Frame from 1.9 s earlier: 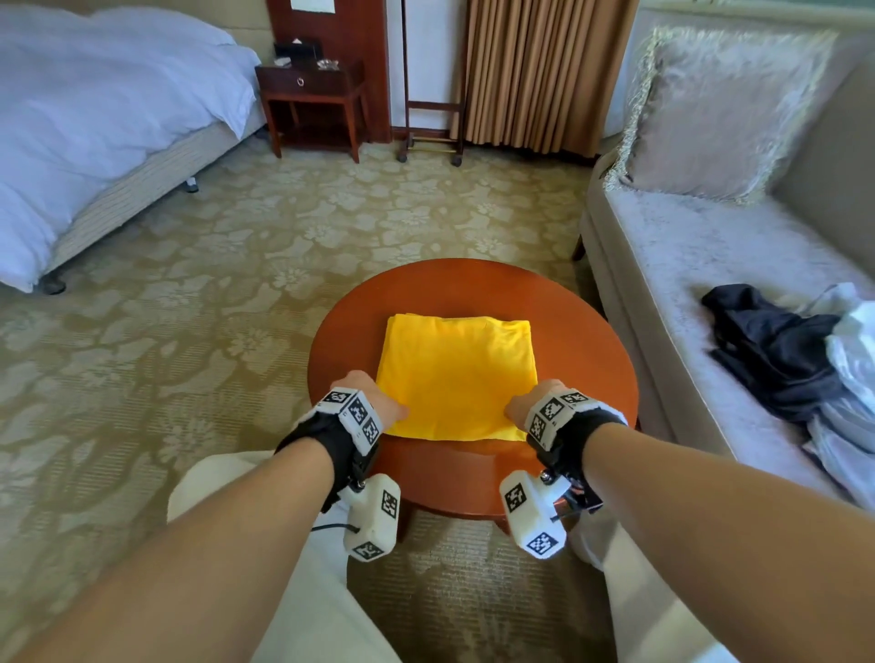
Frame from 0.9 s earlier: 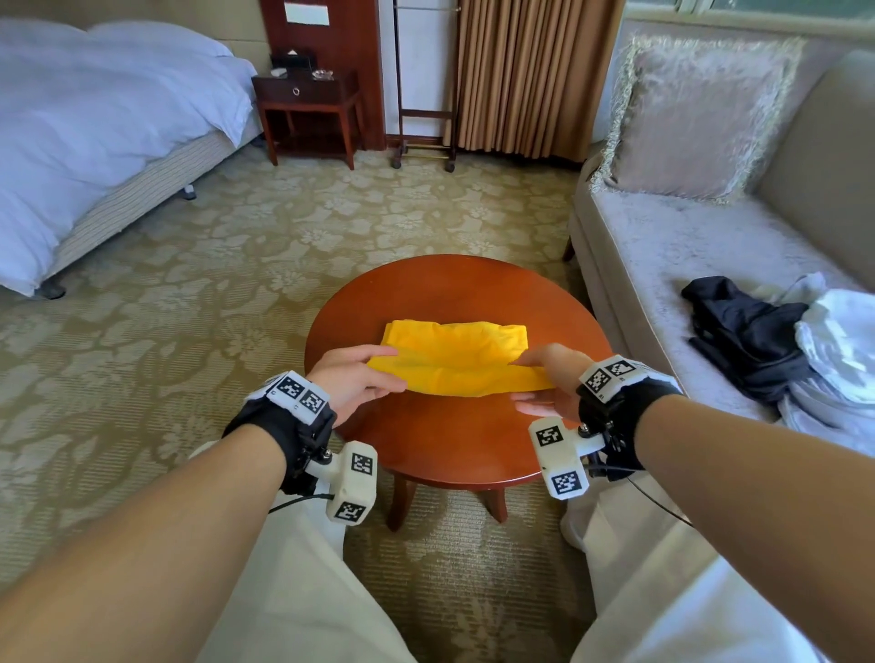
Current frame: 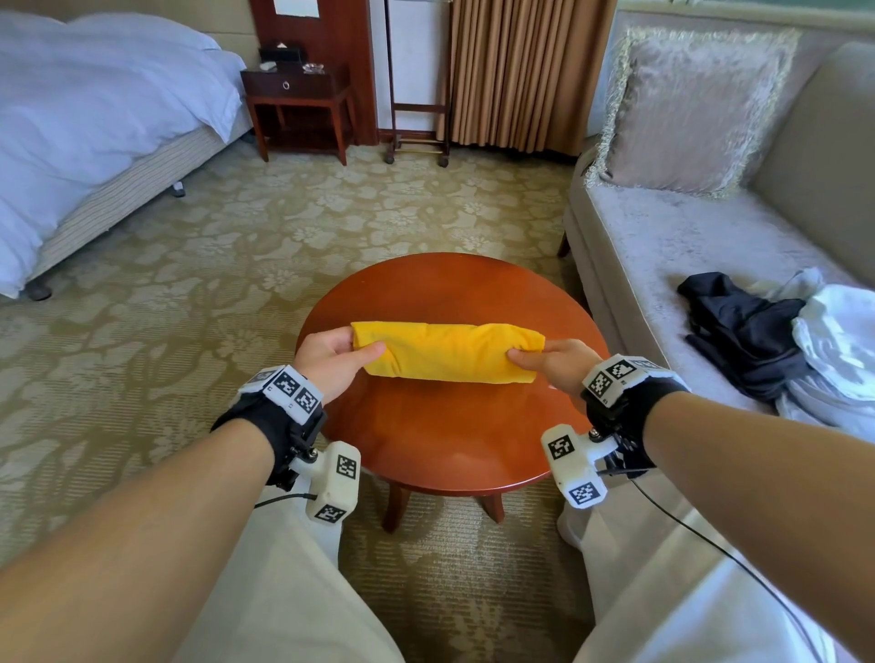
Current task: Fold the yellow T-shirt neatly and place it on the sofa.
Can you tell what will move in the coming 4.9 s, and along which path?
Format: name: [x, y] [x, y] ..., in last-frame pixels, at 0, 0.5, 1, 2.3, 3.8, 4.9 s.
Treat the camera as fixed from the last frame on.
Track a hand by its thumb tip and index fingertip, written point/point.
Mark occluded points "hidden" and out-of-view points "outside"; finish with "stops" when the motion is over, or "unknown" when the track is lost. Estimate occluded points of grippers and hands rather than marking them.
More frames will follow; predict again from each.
yellow T-shirt: [447, 353] [450, 354] [448, 369] [450, 374] [595, 370] outside
left hand: [383, 344]/[386, 338] [391, 319]/[377, 347] [391, 335]/[369, 355] [410, 347]/[370, 332] [557, 353]/[525, 346] outside
right hand: [501, 351]/[519, 358] [512, 330]/[512, 345] [519, 352]/[531, 365] [495, 353]/[539, 347] [656, 363]/[699, 372] outside

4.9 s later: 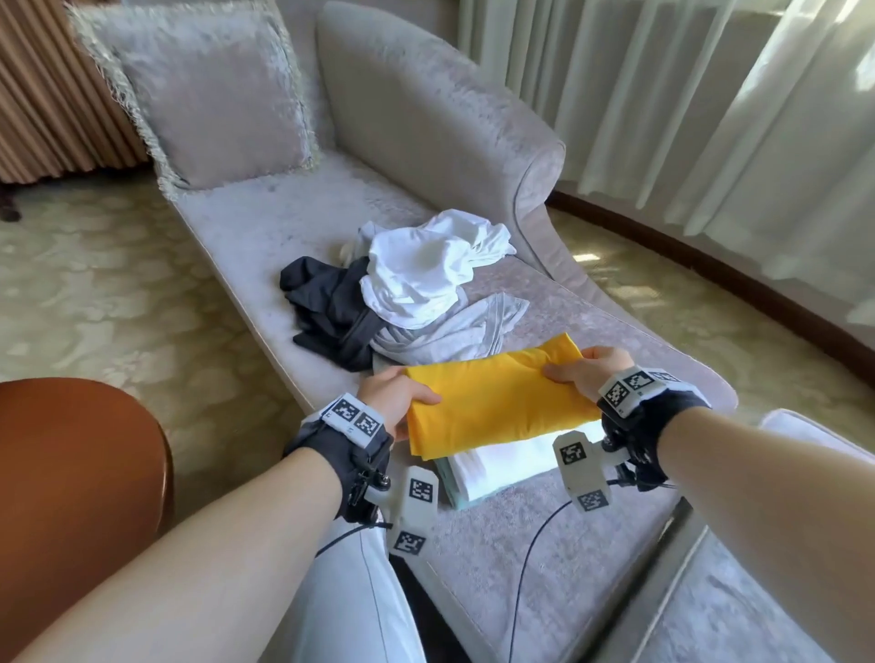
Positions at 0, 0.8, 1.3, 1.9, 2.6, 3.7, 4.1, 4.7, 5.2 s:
yellow T-shirt: [495, 398] [487, 367] [477, 374] [475, 372] [488, 375] [527, 394] [528, 397] [528, 397] [519, 395]
folded white and green clothes stack: [513, 465] [513, 465] [513, 465] [502, 458] [507, 458] [526, 473] [534, 470] [529, 473] [529, 481]
left hand: [440, 405]/[431, 378] [449, 373]/[440, 365] [445, 380]/[418, 367] [477, 407]/[417, 393] [475, 400]/[420, 400] [482, 383]/[467, 410] [504, 469]/[473, 464] [495, 449]/[454, 443] [466, 398]/[432, 404]
right hand: [541, 367]/[572, 359] [525, 335]/[547, 332] [514, 350]/[539, 361] [511, 372]/[544, 372] [534, 366]/[569, 386] [575, 394]/[598, 422] [551, 426]/[562, 450] [555, 438]/[617, 455] [551, 390]/[606, 385]

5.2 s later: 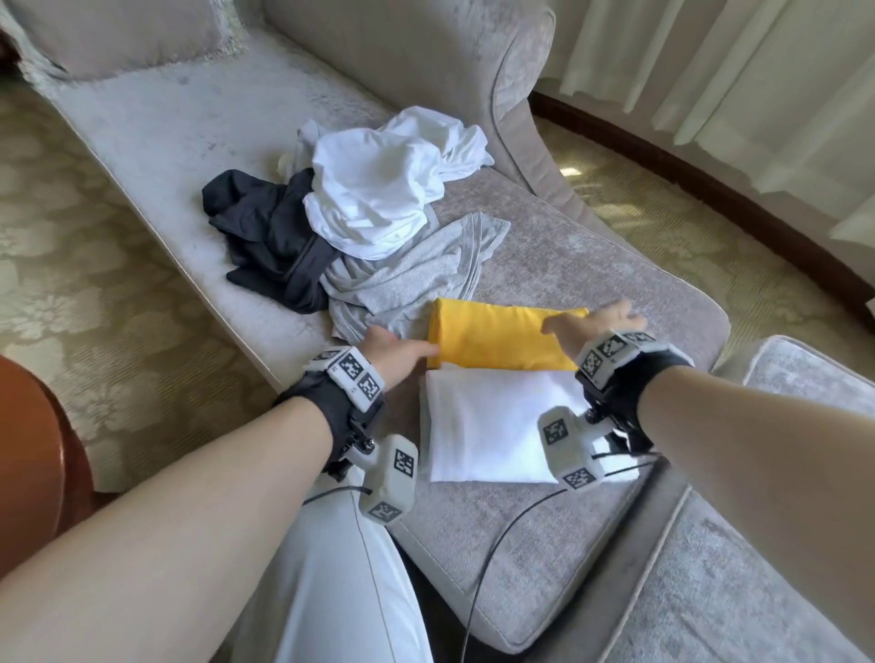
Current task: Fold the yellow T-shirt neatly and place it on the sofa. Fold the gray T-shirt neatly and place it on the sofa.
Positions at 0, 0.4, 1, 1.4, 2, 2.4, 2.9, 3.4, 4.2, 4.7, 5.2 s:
yellow T-shirt: [506, 336] [485, 358] [485, 358] [485, 358] [485, 358] [485, 358] [485, 358] [485, 358] hidden hidden hidden
gray printed T-shirt: [410, 275] [413, 269] [327, 229] [220, 186] [158, 137] outside outside outside outside outside outside
left hand: [443, 343]/[403, 349] [392, 315]/[395, 325] [223, 176]/[247, 159] [94, 166]/[85, 72] [25, 82]/outside outside unknown
right hand: [543, 328]/[604, 319] [387, 334]/[398, 333] [291, 164]/[281, 147] outside unknown

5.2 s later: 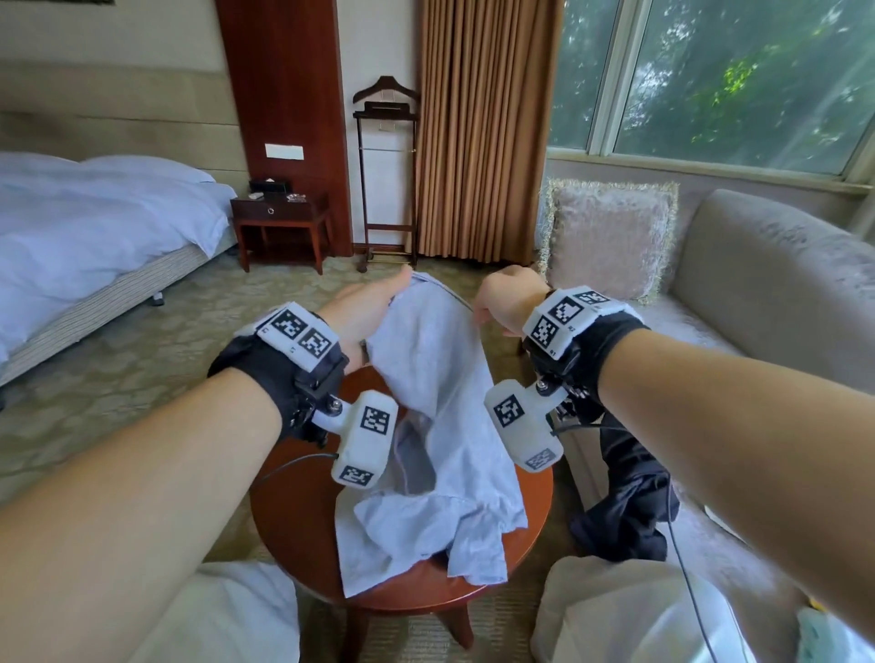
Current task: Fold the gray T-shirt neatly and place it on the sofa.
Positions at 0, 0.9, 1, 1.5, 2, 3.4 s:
gray printed T-shirt: [437, 424] [444, 415] [446, 415] [437, 402] [425, 393] [394, 493]
left hand: [416, 271]/[426, 297] [426, 300]/[412, 295] [424, 326]/[404, 284] [403, 273]/[414, 282] [317, 241]/[320, 275] [307, 287]/[284, 317]
right hand: [481, 295]/[482, 294] [466, 335]/[476, 325] [464, 335]/[461, 326] [470, 309]/[497, 341] [537, 273]/[520, 327] [476, 298]/[513, 318]

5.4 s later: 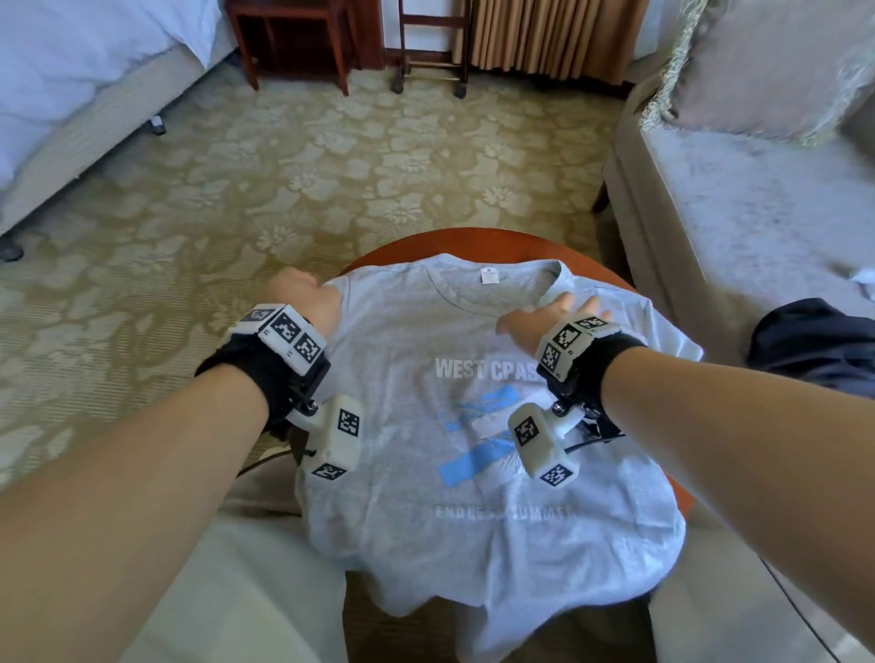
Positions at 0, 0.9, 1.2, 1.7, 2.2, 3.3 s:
gray printed T-shirt: [481, 431] [466, 421] [489, 436] [493, 450] [488, 446] [490, 411]
left hand: [317, 304]/[323, 301] [272, 315]/[275, 311] [328, 330]/[331, 324] [317, 331]/[317, 332] [274, 330]/[268, 330] [497, 371]/[452, 309]
right hand: [509, 332]/[571, 297] [397, 381]/[450, 313] [395, 387]/[444, 317] [352, 322]/[408, 291] [369, 355]/[365, 313] [542, 373]/[558, 324]

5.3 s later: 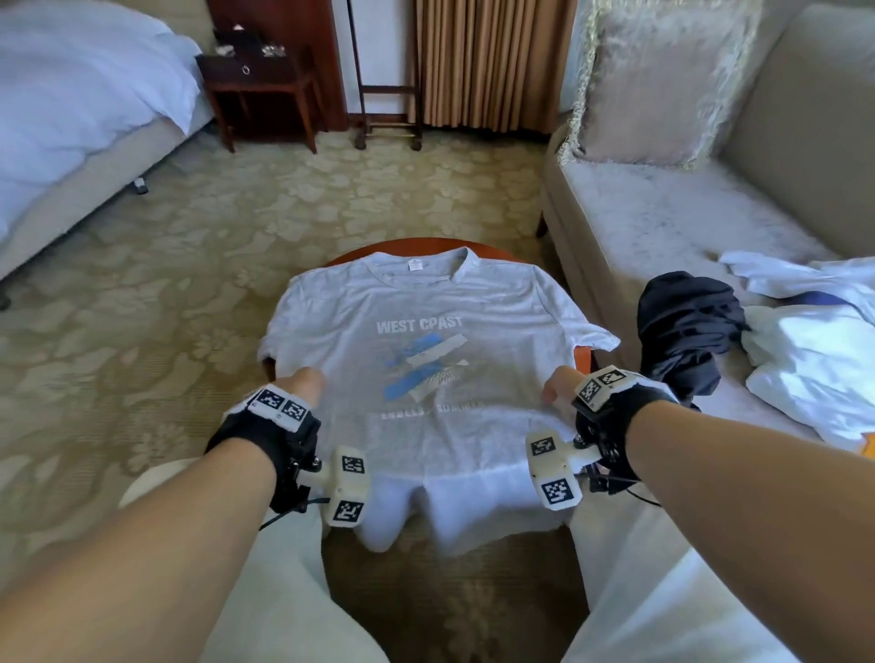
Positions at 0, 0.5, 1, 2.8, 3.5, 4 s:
gray printed T-shirt: [424, 372] [429, 374] [436, 376] [410, 341] [409, 343] [411, 329]

